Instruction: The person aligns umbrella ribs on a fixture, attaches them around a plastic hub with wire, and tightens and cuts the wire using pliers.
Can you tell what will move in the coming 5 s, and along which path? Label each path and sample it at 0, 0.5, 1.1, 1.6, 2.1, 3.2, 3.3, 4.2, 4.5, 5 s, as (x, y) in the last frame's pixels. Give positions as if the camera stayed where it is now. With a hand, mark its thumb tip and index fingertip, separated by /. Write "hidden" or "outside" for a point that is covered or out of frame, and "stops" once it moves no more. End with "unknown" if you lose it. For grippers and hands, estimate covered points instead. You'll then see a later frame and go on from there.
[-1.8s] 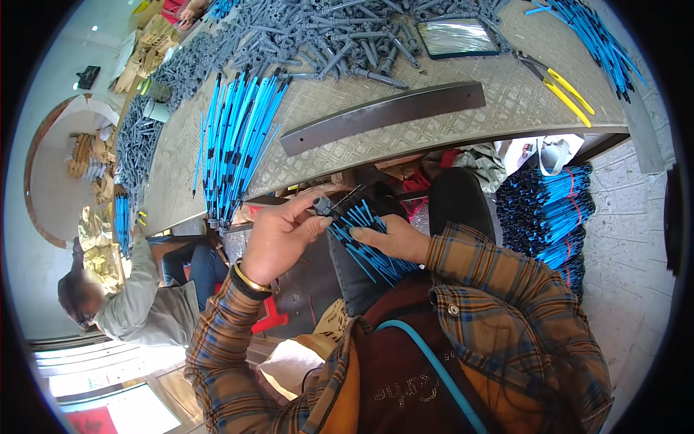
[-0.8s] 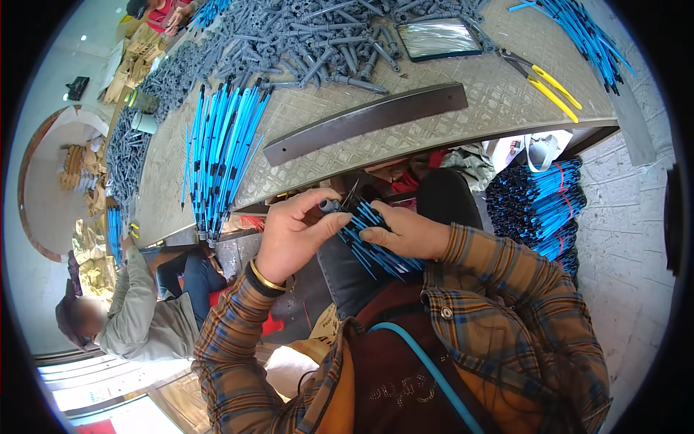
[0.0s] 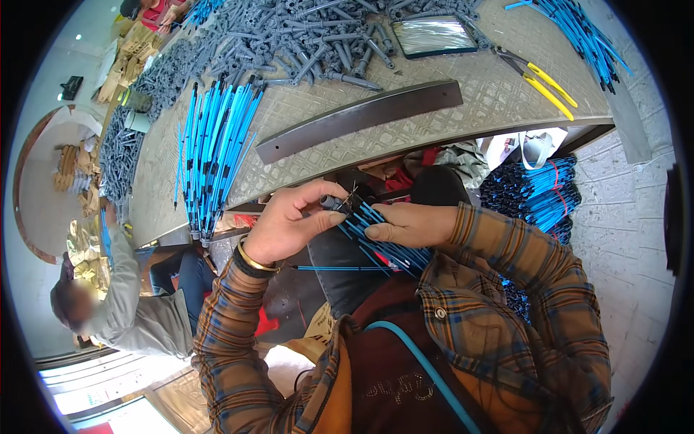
bundle of blue umbrella ribs: (382, 239) (377, 243) (370, 239) (369, 230) (372, 233) (362, 240) (359, 243) (334, 278) (343, 271) (331, 264)
grey plastic hub: (332, 203) (330, 210) (322, 208) (324, 202) (329, 201) (311, 214) (308, 221) (290, 263) (288, 263) (260, 279)
left hand: (341, 219)/(346, 200) (340, 227)/(335, 202) (335, 220)/(329, 201) (341, 206)/(345, 190) (345, 199)/(351, 195) (333, 206)/(330, 203) (333, 209)/(324, 211) (319, 253)/(306, 249) (314, 252)/(303, 252) (275, 261)/(271, 264)
right hand: (368, 234)/(367, 232) (363, 240)/(370, 243) (371, 228)/(370, 218) (369, 225)/(377, 215) (371, 231)/(379, 215) (359, 228)/(365, 221) (358, 233)/(363, 226) (347, 270)/(338, 262) (352, 242)/(348, 231) (353, 242)/(350, 231)

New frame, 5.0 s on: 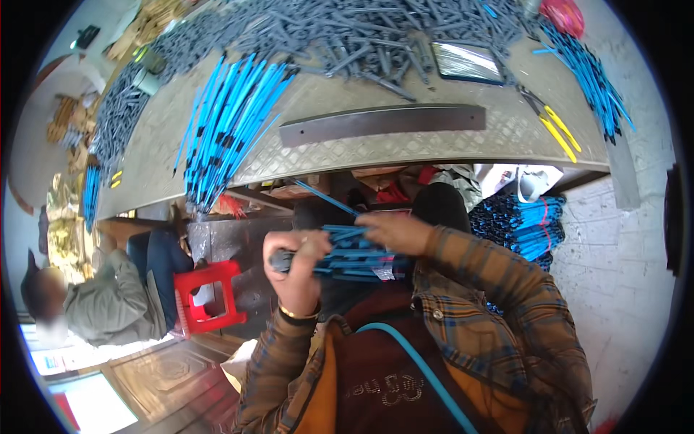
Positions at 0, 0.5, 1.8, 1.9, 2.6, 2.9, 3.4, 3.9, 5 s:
bundle of blue umbrella ribs: (352, 254) (367, 245) (439, 200) (427, 205) (389, 241) (410, 249) (423, 252) (433, 218) (435, 215)
yellow-handled pliers: (549, 118) (549, 118) (463, 189) (453, 193) (442, 249) (460, 262) (454, 289) (462, 255) (455, 236)
grey plastic hub: (282, 260) (347, 234) (423, 221) (410, 229) (375, 262) (402, 265) (410, 264) (413, 232) (415, 229)
left hand: (302, 242)/(296, 244) (372, 234)/(357, 229) (443, 229)/(439, 219) (432, 240)/(429, 228) (396, 271)/(387, 260) (419, 275)/(412, 266) (432, 290)/(428, 262) (438, 262)/(434, 230) (439, 253)/(431, 225)
right hand: (369, 236)/(366, 226) (369, 229)/(369, 218) (490, 177)/(481, 171) (477, 182)/(467, 176) (466, 265)/(458, 254) (482, 289)/(475, 276) (476, 289)/(455, 295) (490, 274)/(466, 258) (480, 260)/(470, 219)

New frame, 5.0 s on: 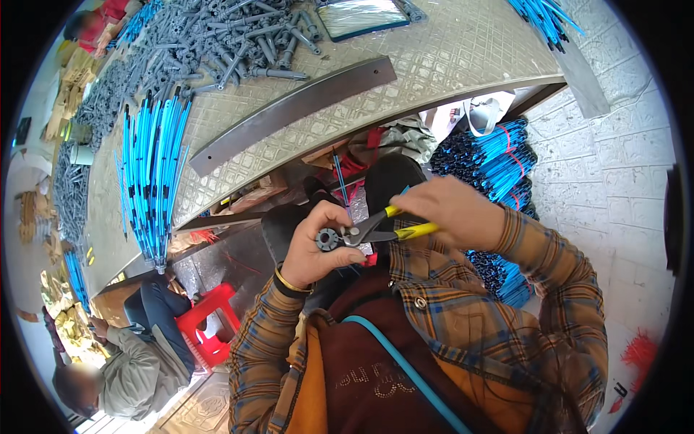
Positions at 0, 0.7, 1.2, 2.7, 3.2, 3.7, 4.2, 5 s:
bundle of blue umbrella ribs: (349, 217) (354, 222) (361, 225) (331, 268) (318, 273) (312, 252) (317, 253) (322, 263)
yellow-handled pliers: (393, 224) (401, 243) (413, 243) (345, 221) (334, 238) (359, 254) (369, 263) (372, 265)
grey plastic hub: (327, 240) (339, 243) (348, 245) (287, 248) (274, 259) (296, 261) (305, 269) (305, 274)
left hand: (362, 260)/(349, 229) (371, 265)/(361, 230) (385, 268)/(380, 236) (288, 251)/(305, 198) (315, 263)/(301, 247) (323, 263)/(314, 252) (331, 270)/(322, 260) (337, 280)/(328, 268)
right hand: (423, 251)/(398, 206) (421, 261)/(408, 253) (432, 248)/(432, 261) (353, 247)/(351, 231) (344, 259)/(335, 240) (380, 276)/(363, 257) (388, 285)/(381, 271) (388, 288)/(382, 277)

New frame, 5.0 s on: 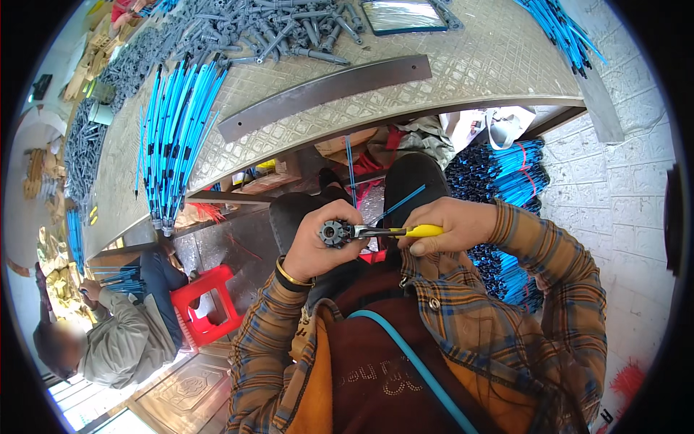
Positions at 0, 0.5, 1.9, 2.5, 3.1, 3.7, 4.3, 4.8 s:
bundle of blue umbrella ribs: (352, 222) (390, 219) (370, 211) (372, 217) (378, 219) (379, 224) (381, 233) (384, 231)
yellow-handled pliers: (401, 231) (376, 232) (398, 214) (401, 204) (407, 235) (408, 233) (412, 222) (403, 220)
grey plastic hub: (333, 232) (343, 210) (343, 188) (343, 185) (350, 190) (353, 194) (354, 202) (349, 199)
left hand: (364, 244)/(358, 228) (380, 232)/(365, 214) (377, 219)/(372, 187) (375, 216)/(372, 187) (377, 223)/(378, 187) (381, 229)/(384, 188) (389, 232)/(393, 200) (386, 224)/(383, 203)
right hand: (416, 254)/(408, 246) (402, 247)/(400, 237) (444, 237)/(419, 207) (442, 246)/(408, 229) (438, 239)/(408, 240) (443, 229)/(431, 249) (444, 224)/(441, 238) (435, 231)/(435, 239)

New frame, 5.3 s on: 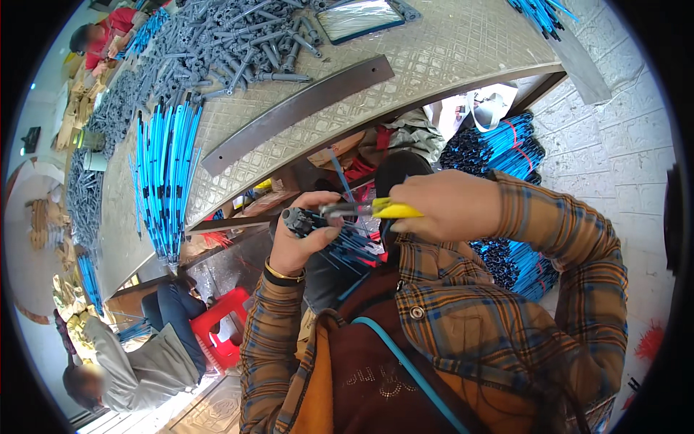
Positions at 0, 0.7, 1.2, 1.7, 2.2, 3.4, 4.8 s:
bundle of blue umbrella ribs: (347, 245) (316, 253) (307, 293) (286, 332) (275, 336) (293, 315) (335, 254)
yellow-handled pliers: (375, 208) (478, 51) stops
left hand: (338, 231)/(332, 202) (232, 252)/(242, 247) (261, 261)/(282, 256) (231, 286)/(242, 277) (267, 329)/(273, 333) (275, 304)/(281, 311) (223, 51)/(216, 42)
right hand: (404, 234)/(409, 210) (427, 187)/(410, 162) (312, 325)/(277, 303) (316, 345)/(289, 331) (309, 342)/(264, 311) (316, 323)/(282, 282) (348, 266)/(347, 259)

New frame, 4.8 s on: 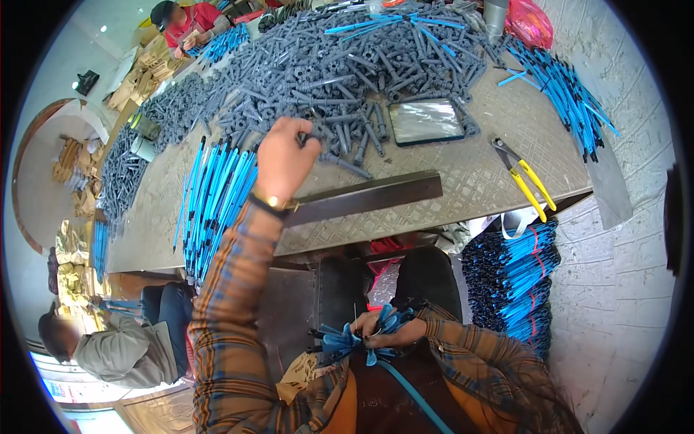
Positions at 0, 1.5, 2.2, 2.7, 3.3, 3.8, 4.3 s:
bundle of blue umbrella ribs: (360, 334) (317, 361) (322, 359) (323, 362) (332, 365) stops
grey plastic hub: (303, 138) (312, 353) (317, 351) (316, 353) (325, 358) stops
left hand: (314, 147)/(310, 135) (307, 356)/(314, 349) (309, 365)/(315, 345) (317, 365)/(319, 347) (325, 368)/(326, 354) (322, 369)/(323, 355) (325, 369)/(330, 352)
right hand: (367, 345)/(367, 340) (328, 359)/(329, 351) (331, 358)/(334, 349) (329, 360)/(333, 351) (336, 364)/(339, 352) (338, 357)/(334, 346) (339, 362)/(339, 349)

